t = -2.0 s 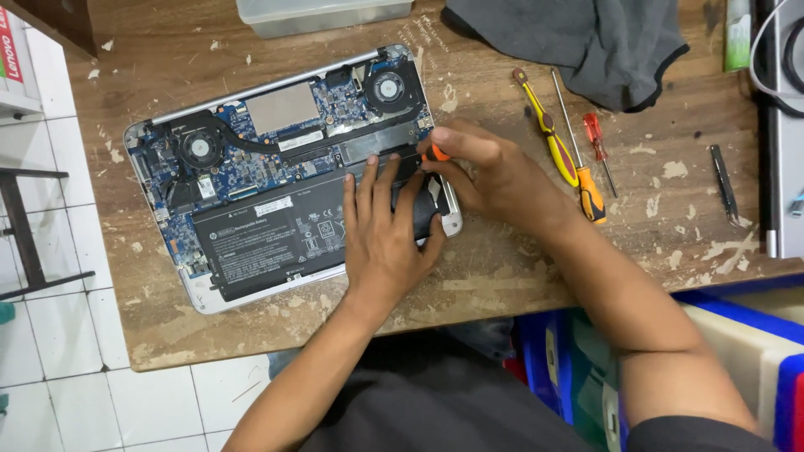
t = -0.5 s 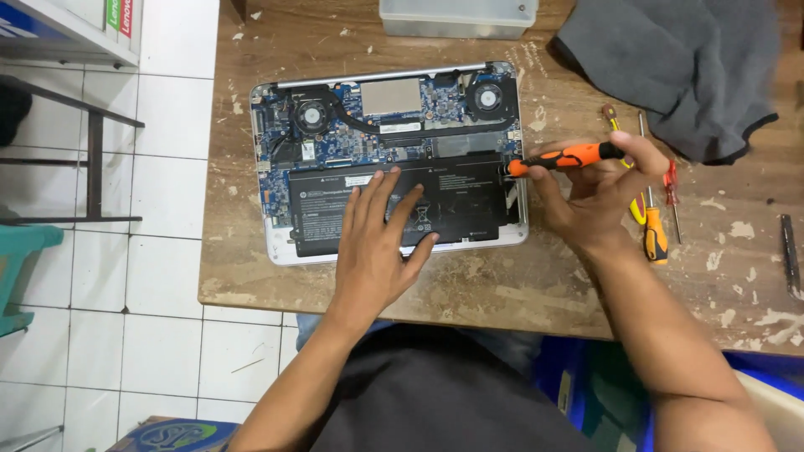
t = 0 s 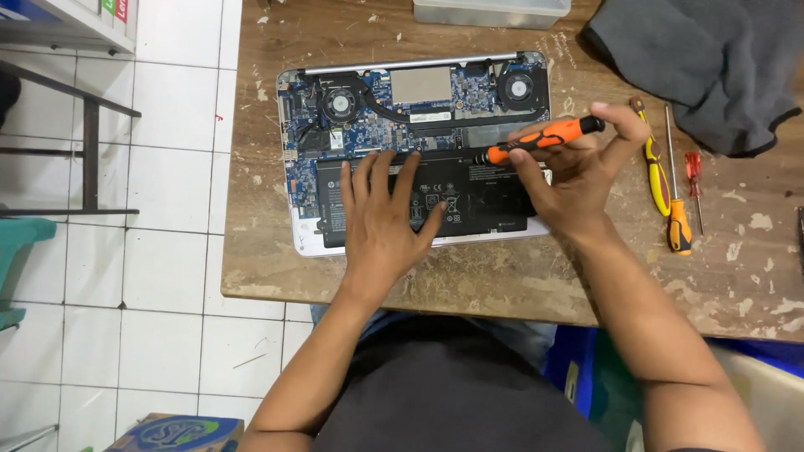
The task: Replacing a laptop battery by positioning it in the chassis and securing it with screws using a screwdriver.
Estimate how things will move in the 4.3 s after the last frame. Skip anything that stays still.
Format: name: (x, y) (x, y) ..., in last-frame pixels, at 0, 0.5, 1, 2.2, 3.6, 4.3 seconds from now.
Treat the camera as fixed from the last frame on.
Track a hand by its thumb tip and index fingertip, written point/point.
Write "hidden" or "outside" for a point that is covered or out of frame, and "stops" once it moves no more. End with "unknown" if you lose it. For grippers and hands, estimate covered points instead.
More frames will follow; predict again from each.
orange and black precision screwdriver: (543, 138) (481, 128) (464, 130) (491, 158) (479, 172) (488, 170)
open silver laptop with black battery: (415, 153) (409, 195) (410, 192) (422, 186) stops
left hand: (441, 200)/(415, 157) (438, 236)/(413, 193) (436, 234)/(416, 191) (418, 186)/(418, 183) (397, 186)/(401, 181) (405, 186)/(412, 177)
right hand: (516, 150)/(589, 117) (462, 136)/(505, 93) (456, 137)/(483, 101) (481, 164)/(512, 121) (476, 173)/(513, 152) (483, 175)/(524, 153)

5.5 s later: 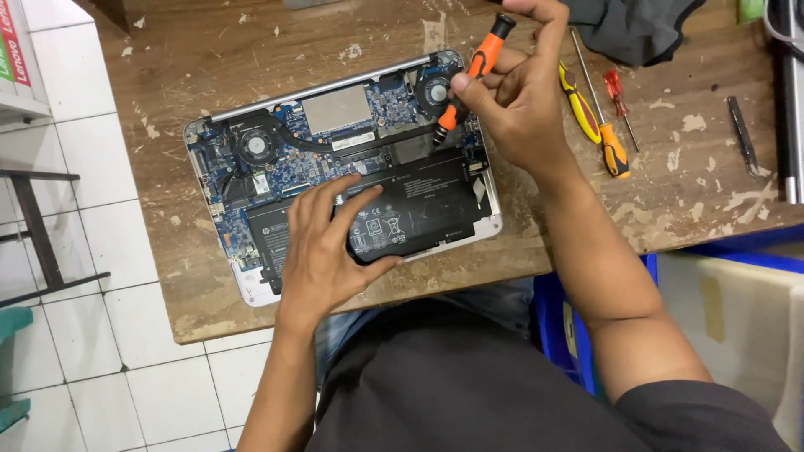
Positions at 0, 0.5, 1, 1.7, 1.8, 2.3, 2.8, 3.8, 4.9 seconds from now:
orange and black precision screwdriver: (472, 75) (457, 102) (438, 114) (427, 126) (425, 128) (426, 132) (426, 143) (414, 159) (414, 171)
open silver laptop with black battery: (342, 173) (338, 159) (313, 141) (293, 131) stops
left hand: (403, 260)/(377, 190) (400, 245)/(373, 181) (372, 224)/(342, 160) (359, 206)/(342, 168) (362, 203)/(360, 180) (391, 201)/(396, 187) (395, 202)/(396, 187) (395, 203)/(393, 189) (396, 201)/(395, 194)
right hand: (454, 78)/(502, 21) (435, 121)/(470, 55) (423, 137)/(447, 74) (417, 138)/(435, 80) (418, 140)/(433, 83) (416, 145)/(432, 89) (416, 157)/(433, 106) (411, 175)/(413, 139) (409, 190)/(419, 155)

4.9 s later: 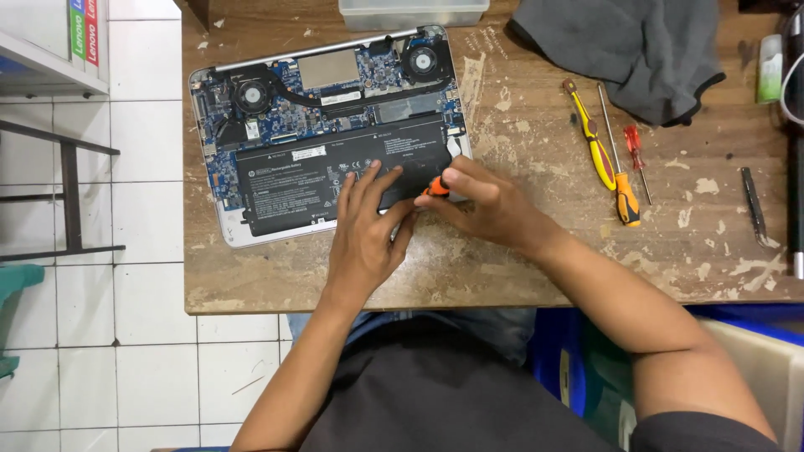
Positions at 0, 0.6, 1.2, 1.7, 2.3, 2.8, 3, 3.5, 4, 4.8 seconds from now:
orange and black precision screwdriver: (437, 187) (433, 182) (437, 184) (469, 160) (457, 166) (444, 174) (440, 183) (423, 197) (422, 193) (423, 181)
left hand: (416, 214)/(416, 207) (410, 213)/(410, 201) (412, 212)/(410, 202) (406, 207)/(406, 202) (416, 217)/(417, 210) (411, 214)/(409, 198) (415, 214)/(410, 198) (415, 215)/(408, 200) (414, 213)/(408, 194) (434, 212)/(408, 144)
right hand: (429, 205)/(444, 171) (428, 196)/(430, 162) (427, 199)/(438, 168) (450, 178)/(493, 133) (439, 182)/(469, 138) (427, 192)/(446, 150) (425, 196)/(443, 163) (428, 203)/(418, 188) (428, 202)/(415, 182) (424, 197)/(423, 170)

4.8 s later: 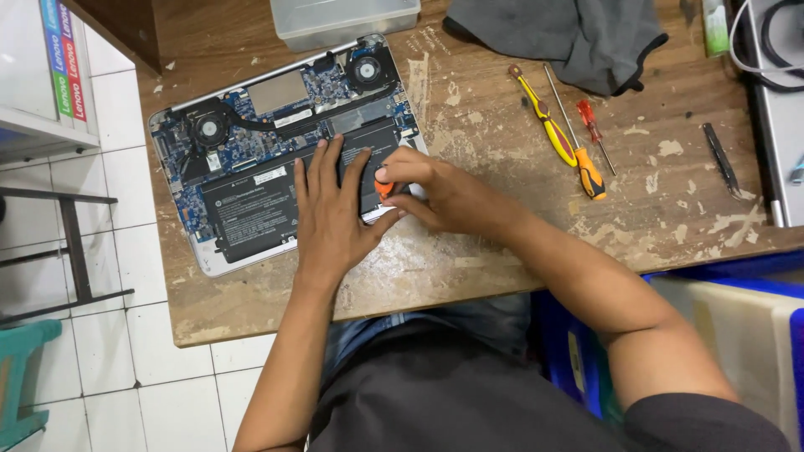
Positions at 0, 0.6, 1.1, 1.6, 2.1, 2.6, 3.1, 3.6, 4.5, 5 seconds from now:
orange and black precision screwdriver: (384, 187) (391, 185) (393, 187) (381, 210) (364, 200) (368, 190) (357, 187) (344, 193) (342, 197) (353, 195)
open silver laptop with black battery: (291, 153) (291, 153) (293, 158) (276, 180) (265, 188) (271, 176) stops
translucent plastic compartment box: (344, 18) (344, 18) (344, 18) (344, 18) (344, 18) (344, 18) (344, 18) (410, 2) (435, 96) (444, 136)
left hand: (405, 215)/(368, 153) (404, 216)/(359, 139) (400, 216)/(355, 135) (388, 237)/(336, 163) (380, 231)/(320, 165) (379, 220)/(362, 171) (372, 206)/(336, 177) (371, 206)/(328, 185) (363, 207)/(325, 180) (358, 206)/(346, 182)
right hand: (390, 202)/(380, 177) (385, 214)/(380, 175) (390, 210)/(387, 176) (376, 233)/(378, 201) (363, 220)/(360, 183) (370, 205)/(360, 178) (347, 90)/(343, 64) (359, 36)/(352, 36) (467, 200)/(454, 174) (468, 223)/(468, 199)

